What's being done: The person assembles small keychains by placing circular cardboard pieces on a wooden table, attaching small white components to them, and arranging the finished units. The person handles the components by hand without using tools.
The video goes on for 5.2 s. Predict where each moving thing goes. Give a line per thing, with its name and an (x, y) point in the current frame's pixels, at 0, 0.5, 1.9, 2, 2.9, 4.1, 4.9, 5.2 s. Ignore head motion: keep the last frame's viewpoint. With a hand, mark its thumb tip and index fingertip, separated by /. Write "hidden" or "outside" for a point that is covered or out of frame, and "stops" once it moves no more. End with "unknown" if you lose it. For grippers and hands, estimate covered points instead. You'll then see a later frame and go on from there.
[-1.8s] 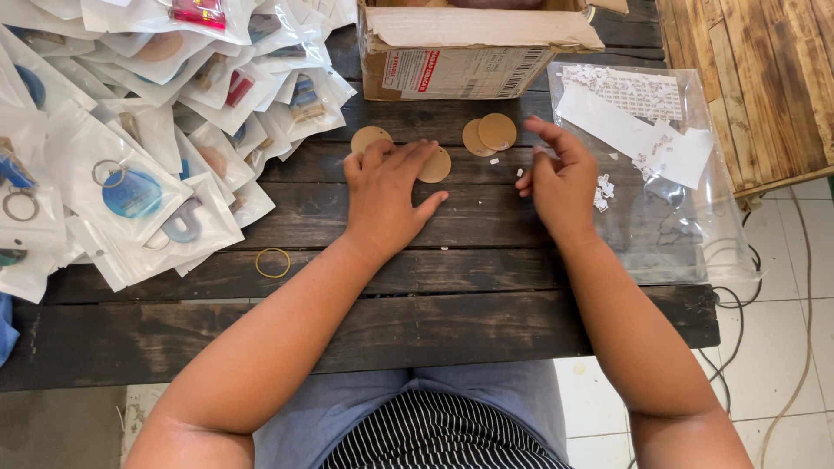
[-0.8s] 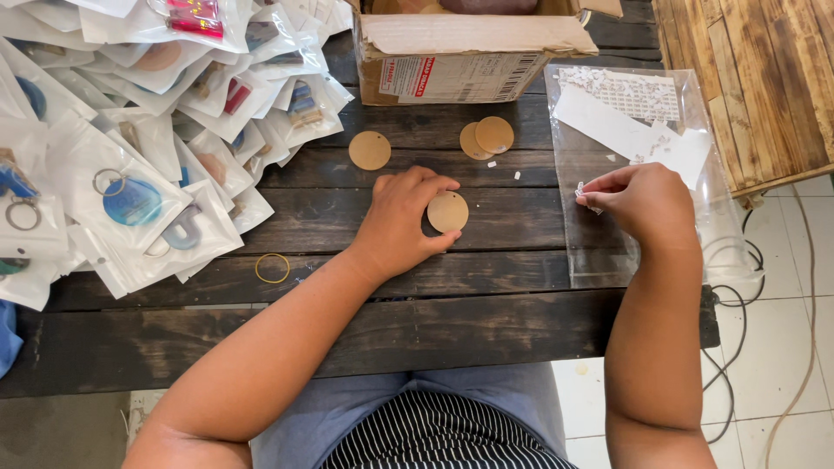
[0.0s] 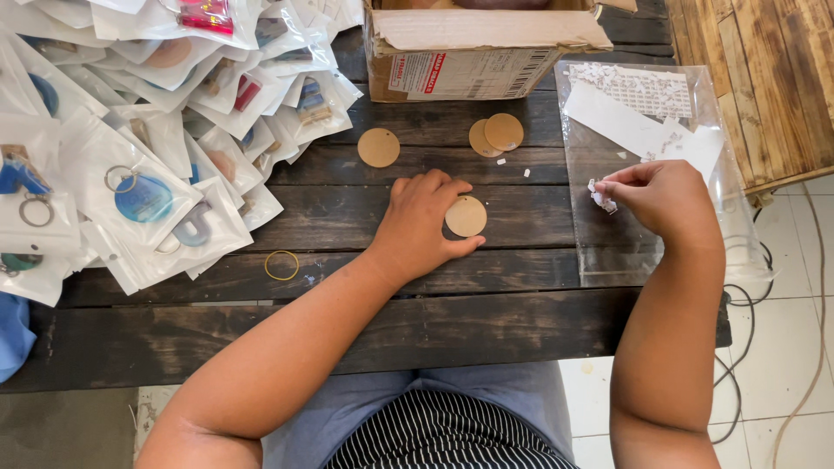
small white sticker: hidden hidden hidden hidden (509, 184) (473, 199) (476, 200) (470, 200)
left hand: (482, 245)/(469, 192) (474, 238)/(469, 196) (471, 234)/(466, 198) (471, 234)/(466, 196) (477, 226)/(472, 191) (474, 203)/(474, 195) (474, 206)/(472, 202) (467, 197)/(466, 194)
right hand: (597, 189)/(604, 191) (611, 185)/(609, 190) (614, 184)/(602, 191) (605, 183)/(604, 191) (513, 190)/(514, 177) (476, 200)/(475, 197) (477, 203)/(484, 183) (477, 212)/(487, 183)

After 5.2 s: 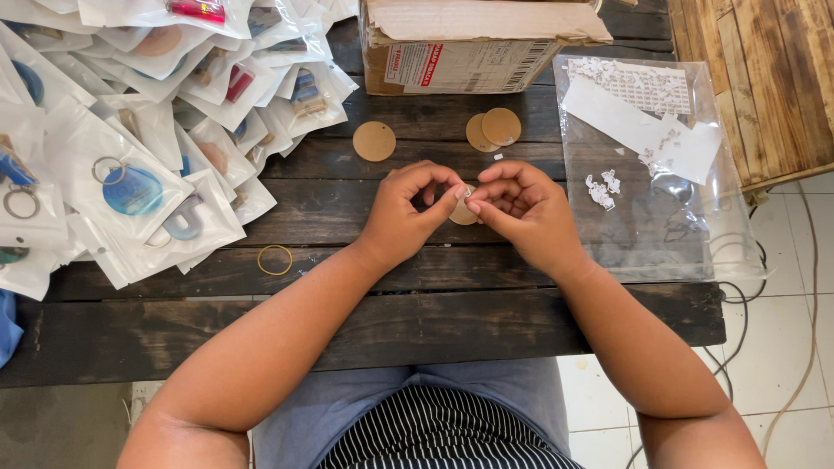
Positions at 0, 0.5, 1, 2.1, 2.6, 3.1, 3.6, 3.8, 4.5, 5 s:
left hand: (462, 191)/(462, 188) (464, 193)/(464, 190) (462, 195)/(462, 190) (459, 201)/(470, 175) (465, 200)/(465, 192) (466, 209)/(464, 199) (467, 213)/(457, 204) (467, 212)/(459, 205) (463, 203)/(465, 194) (465, 201)/(470, 192)
right hand: (473, 207)/(484, 178) (475, 196)/(474, 189) (475, 198)/(475, 188) (471, 203)/(472, 195) (480, 201)/(475, 200) (478, 207)/(470, 199) (468, 208)/(465, 198) (471, 209)/(468, 199) (476, 202)/(476, 199) (478, 203)/(479, 198)

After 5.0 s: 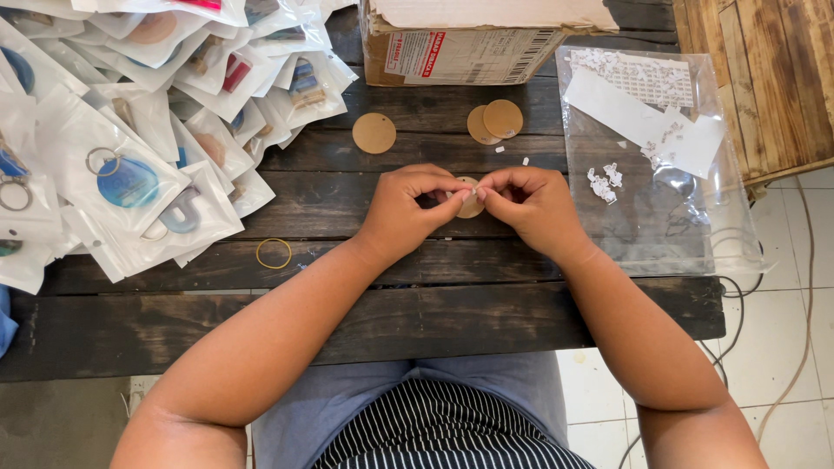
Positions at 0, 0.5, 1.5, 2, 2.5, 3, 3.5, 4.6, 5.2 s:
round brown cardboard disc: (467, 198) (467, 198) (467, 198) (467, 198) (466, 197) (471, 191) (463, 177) (459, 170) (458, 169)
small white sticker: (473, 190) (464, 179) (473, 183) (467, 184) (491, 162) (488, 171) (466, 189) stops
left hand: (467, 194)/(472, 185) (457, 185)/(459, 178) (465, 188)/(468, 177) (464, 189)/(467, 180) (462, 221)/(456, 178) (464, 189)/(468, 178) (458, 178)/(459, 168) (451, 167)/(457, 160) (450, 167)/(457, 160)
right hand: (479, 196)/(480, 191) (542, 151)/(542, 155) (477, 185)/(482, 176) (474, 186)/(475, 176) (498, 159)/(496, 156) (496, 165)/(495, 159) (474, 188)/(474, 180) (466, 192)/(468, 184) (464, 190)/(467, 182)

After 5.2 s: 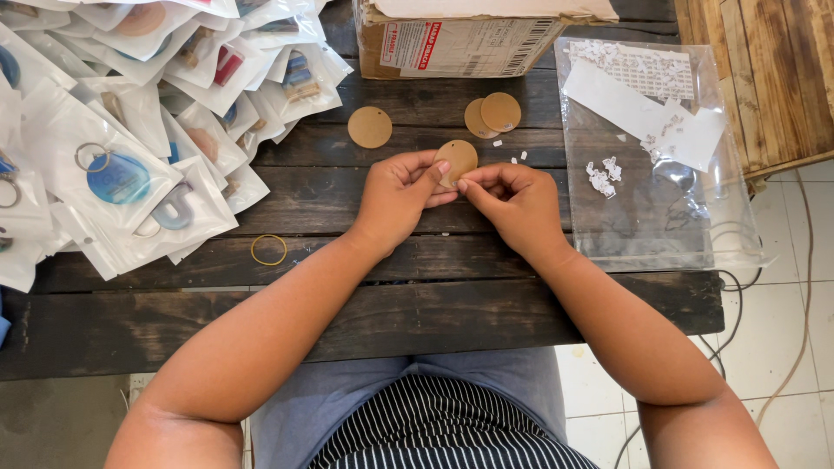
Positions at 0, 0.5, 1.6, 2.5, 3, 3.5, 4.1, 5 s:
left hand: (447, 161)/(455, 153) (448, 161)/(454, 153) (448, 161)/(454, 153) (449, 161)/(455, 153) (459, 184)/(455, 152) stops

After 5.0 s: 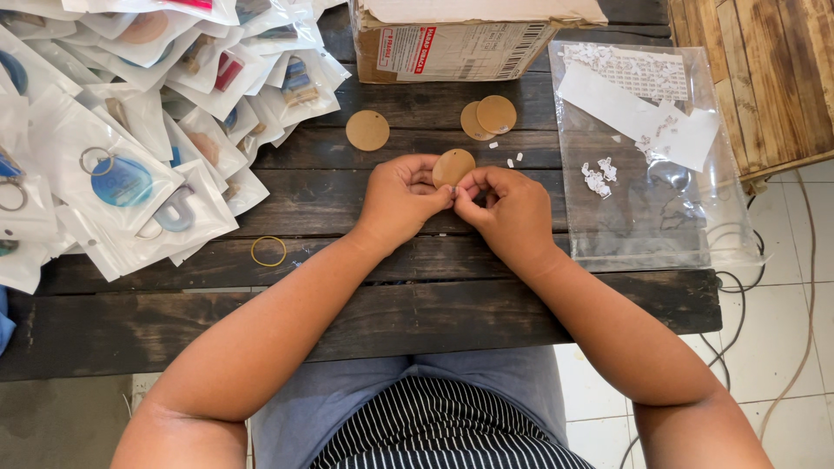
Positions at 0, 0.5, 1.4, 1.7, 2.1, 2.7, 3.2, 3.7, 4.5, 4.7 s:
left hand: (454, 191)/(452, 162) (456, 192)/(452, 163) (446, 182)/(449, 153) (446, 181)/(447, 149) (445, 177)/(445, 141) stops
right hand: (457, 194)/(464, 192) (456, 194)/(463, 191) (467, 181)/(466, 158) (470, 179)/(475, 148) (464, 178)/(459, 170) (462, 184)/(460, 180) (463, 186)/(462, 180) (463, 186)/(461, 175) (455, 182)/(455, 173) (454, 183)/(457, 176)

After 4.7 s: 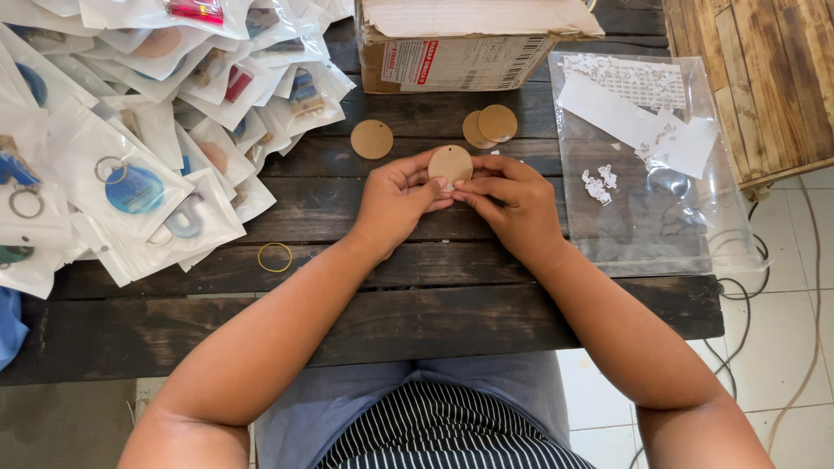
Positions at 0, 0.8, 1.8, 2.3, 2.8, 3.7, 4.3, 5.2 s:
round brown cardboard disc: (451, 168) (460, 176) (466, 163) (466, 162) (467, 162) (468, 162) (471, 157) (473, 147)
small white sticker: (448, 186) (460, 193) (466, 181) (466, 180) (467, 180) (468, 180) (470, 175) (470, 163)
left hand: (445, 180)/(444, 146) (458, 193)/(454, 156) (454, 193)/(450, 157) (454, 193)/(452, 157) (454, 194)/(451, 157) (456, 194)/(453, 158) (453, 193)/(450, 156) (396, 160)/(369, 122)
right hand: (456, 189)/(458, 183) (461, 196)/(465, 167) (481, 170)/(475, 160) (481, 169)/(476, 159) (483, 168)/(478, 160) (484, 167)/(479, 158) (487, 165)/(482, 154) (491, 165)/(494, 158)

